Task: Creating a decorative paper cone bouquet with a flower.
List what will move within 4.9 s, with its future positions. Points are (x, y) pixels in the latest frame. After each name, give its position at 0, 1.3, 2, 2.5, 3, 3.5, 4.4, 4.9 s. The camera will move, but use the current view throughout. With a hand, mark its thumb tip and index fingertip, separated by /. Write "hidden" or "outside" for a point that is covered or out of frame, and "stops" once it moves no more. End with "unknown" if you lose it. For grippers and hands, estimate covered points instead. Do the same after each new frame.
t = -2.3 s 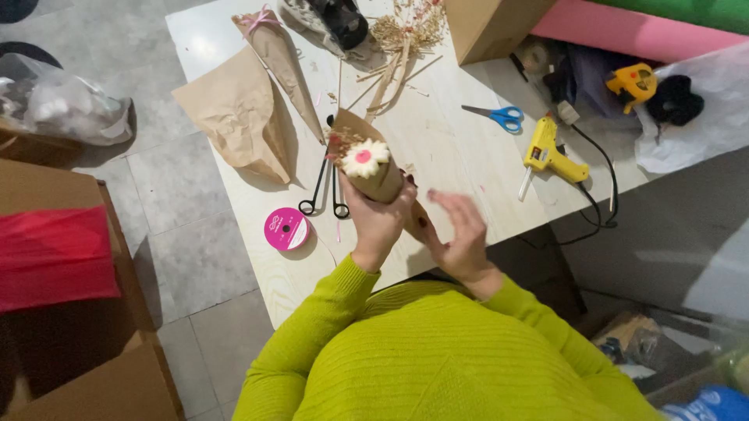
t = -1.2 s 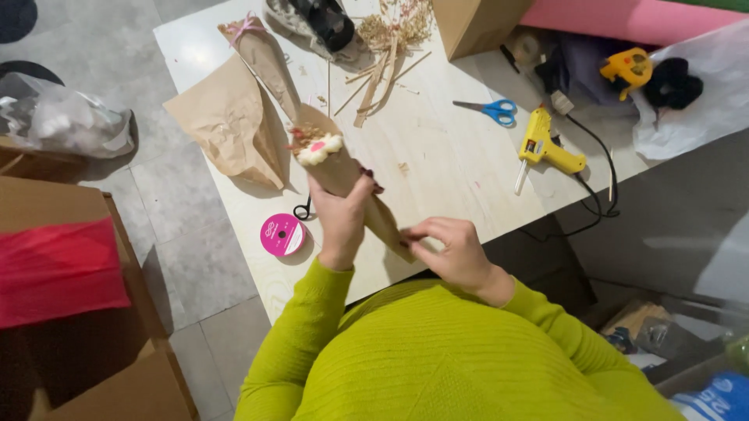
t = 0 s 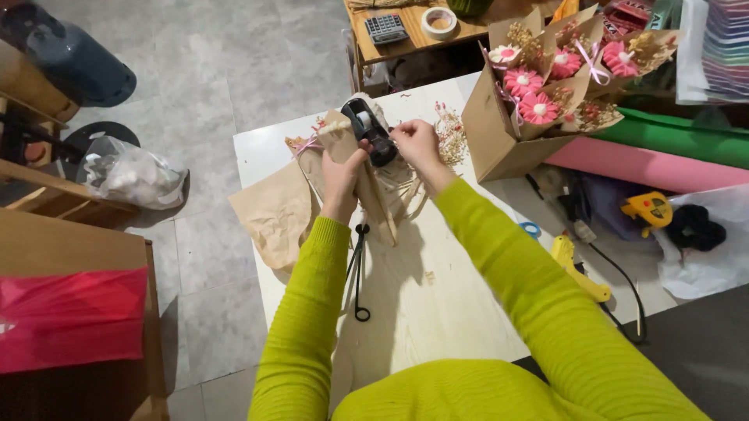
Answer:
brown paper cone bouquet with white flower: (360, 181) (416, 290) (416, 281) (421, 279) (418, 279) (426, 287) (437, 301) (442, 306)
blue-handled scissors: (529, 229) (511, 242) (543, 348) (505, 405) (498, 398) (499, 392) (498, 377) (497, 368)
left hand: (365, 152)/(348, 138) (419, 279)/(413, 256) (415, 266)/(413, 238) (417, 262)/(414, 234) (415, 262)/(413, 233) (422, 269)/(420, 240) (438, 288)/(440, 262) (446, 294)/(447, 265)
right hand: (394, 131)/(396, 131) (527, 250)/(532, 251) (538, 363)/(532, 361) outside/(490, 415) (494, 416)/(494, 418) (496, 408)/(491, 407) (492, 397)/(484, 386) (492, 390)/(479, 366)

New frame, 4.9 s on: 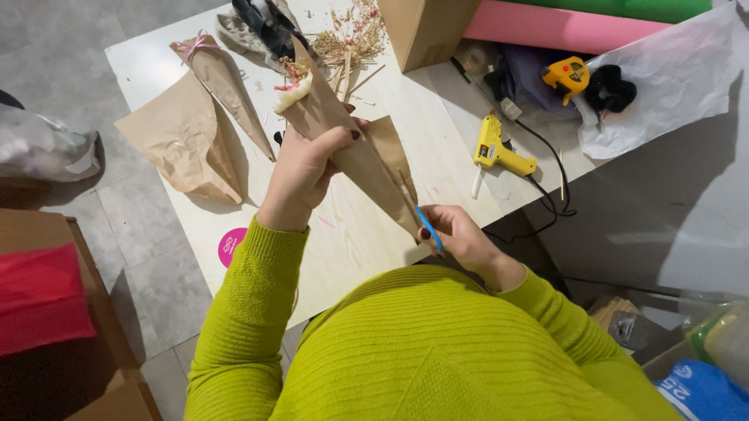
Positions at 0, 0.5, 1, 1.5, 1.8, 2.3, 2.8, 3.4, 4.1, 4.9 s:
brown paper cone bouquet with white flower: (348, 150) (347, 148) (356, 151) (361, 153) (363, 155) (365, 158) (286, 145) (283, 78) (291, 70) (306, 78)
blue-handled scissors: (421, 215) (418, 213) (418, 204) (416, 190) (415, 185) (413, 176) (422, 109) hidden hidden hidden
left hand: (347, 133)/(346, 107) (346, 131)/(342, 105) (356, 135)/(353, 109) (359, 139)/(365, 112) (360, 142)/(371, 113) (364, 146)/(375, 118) (284, 125)/(283, 106) (275, 56)/(268, 37) (293, 58)/(289, 26) (315, 71)/(317, 51)
right hand: (419, 235)/(408, 222) (422, 234)/(417, 231) (418, 223)/(415, 221) (413, 208)/(410, 210) (412, 203)/(408, 206) (408, 192)/(401, 194) (431, 126)/(442, 119) (301, 38)/(310, 45) (326, 56)/(323, 59) (325, 56)/(330, 57)

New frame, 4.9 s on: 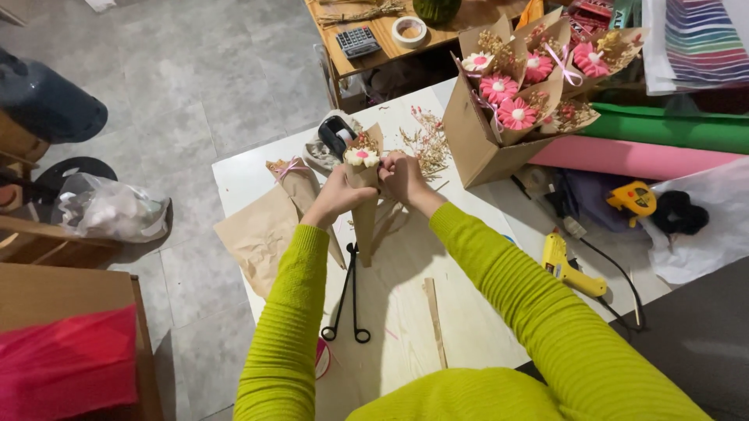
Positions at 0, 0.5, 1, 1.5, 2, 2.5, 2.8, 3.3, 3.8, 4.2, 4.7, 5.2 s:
brown paper cone bouquet with white flower: (364, 196) (360, 197) (369, 254) (377, 274) (363, 271) (354, 274) (361, 273) (349, 270) (361, 280) (360, 296) (374, 332) (372, 327)
left hand: (374, 193)/(376, 174) (367, 191)/(369, 161) (374, 252)/(378, 214) (399, 278)/(386, 241) (385, 255)/(344, 243) (378, 256)/(353, 247) (348, 247)/(319, 234) (334, 233)/(331, 230) (354, 250)/(342, 232) (347, 257)/(335, 244) (355, 305)/(347, 278) (352, 297)/(340, 276)
right hand: (379, 168)/(384, 169) (386, 174)/(385, 172) (392, 247)/(411, 193) (409, 262)/(438, 217) (397, 276)/(425, 246) (390, 282)/(423, 249) (408, 312)/(438, 261) (429, 320)/(450, 313) (443, 320)/(464, 304) (448, 347)/(469, 360) (469, 377)/(511, 396) (472, 397)/(502, 410)

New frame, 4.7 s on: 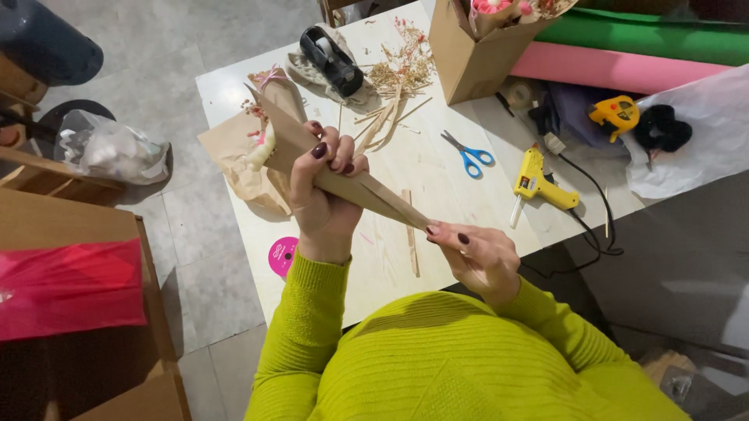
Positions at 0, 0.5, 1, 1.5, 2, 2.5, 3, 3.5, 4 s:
brown paper cone bouquet with white flower: (339, 179) (339, 178) (343, 177) (344, 173) (333, 160) (328, 163) (308, 178) (313, 218) (333, 258)
left hand: (319, 151)/(313, 130) (319, 149)/(309, 134) (346, 173)/(340, 146) (352, 155)/(339, 134) (355, 155)/(355, 125) (339, 139)/(323, 126) (319, 170)/(298, 154) (367, 228)/(326, 203) (409, 263)/(375, 245)
right hand: (435, 235)/(465, 228) (437, 252)/(458, 246) (409, 229)/(418, 166) (410, 223)/(422, 166) (398, 199)/(425, 148) (397, 196)/(421, 154) (474, 224)/(490, 201) (430, 227)/(425, 226) (415, 216)/(410, 228)

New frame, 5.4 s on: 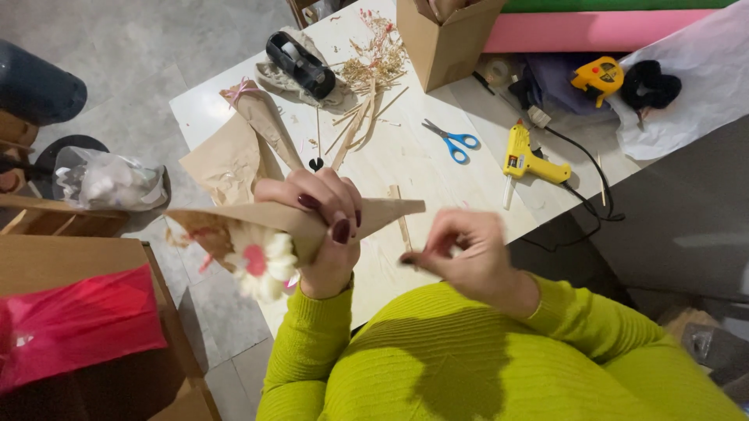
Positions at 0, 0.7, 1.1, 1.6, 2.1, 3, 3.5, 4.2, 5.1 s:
brown paper cone bouquet with white flower: (298, 228) (312, 224) (296, 249) (302, 255) (298, 241) (329, 209) (328, 179) (353, 171) (423, 197)
left hand: (354, 219)/(306, 206) (301, 208)/(282, 186) (333, 271)/(300, 241) (355, 270)/(320, 244) (333, 253)/(302, 226) (356, 215)/(334, 181) (340, 168)/(320, 141) (380, 174)/(364, 165) (421, 215)/(399, 182)
right hand: (406, 262)/(432, 261) (381, 263)/(431, 216) (411, 238)/(403, 233) (409, 240)/(414, 237) (410, 240)/(409, 188) (412, 224)/(391, 239) (393, 231)/(390, 222) (415, 185)/(410, 146) (425, 221)/(425, 197)

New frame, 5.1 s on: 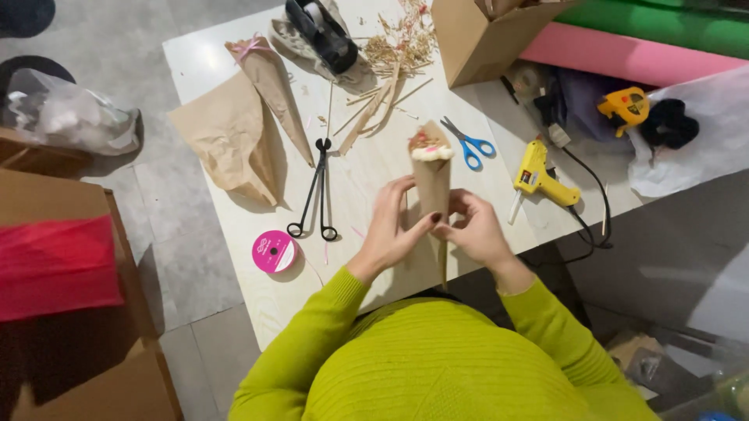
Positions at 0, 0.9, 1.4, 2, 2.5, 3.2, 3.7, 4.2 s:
pink ribbon spool: (274, 251) (274, 251) (275, 260) (276, 268) (263, 266) (263, 266) hidden hidden
black glue gun plug with cord: (547, 112) (547, 112) (547, 112) (547, 112) (547, 112) (569, 107) outside (674, 145)
left hand: (433, 219)/(416, 181) (335, 296)/(323, 280) (289, 272)/(257, 240) (294, 294)/(270, 252) (476, 267)/(487, 246) (578, 230)/(585, 216) (668, 202)/(686, 190) outside
right hand: (433, 224)/(436, 200) (436, 221)/(452, 184) (431, 221)/(460, 180) (457, 268)/(465, 259) (616, 230)/(624, 225) (569, 121)/(575, 128) outside (676, 151)/(665, 158)

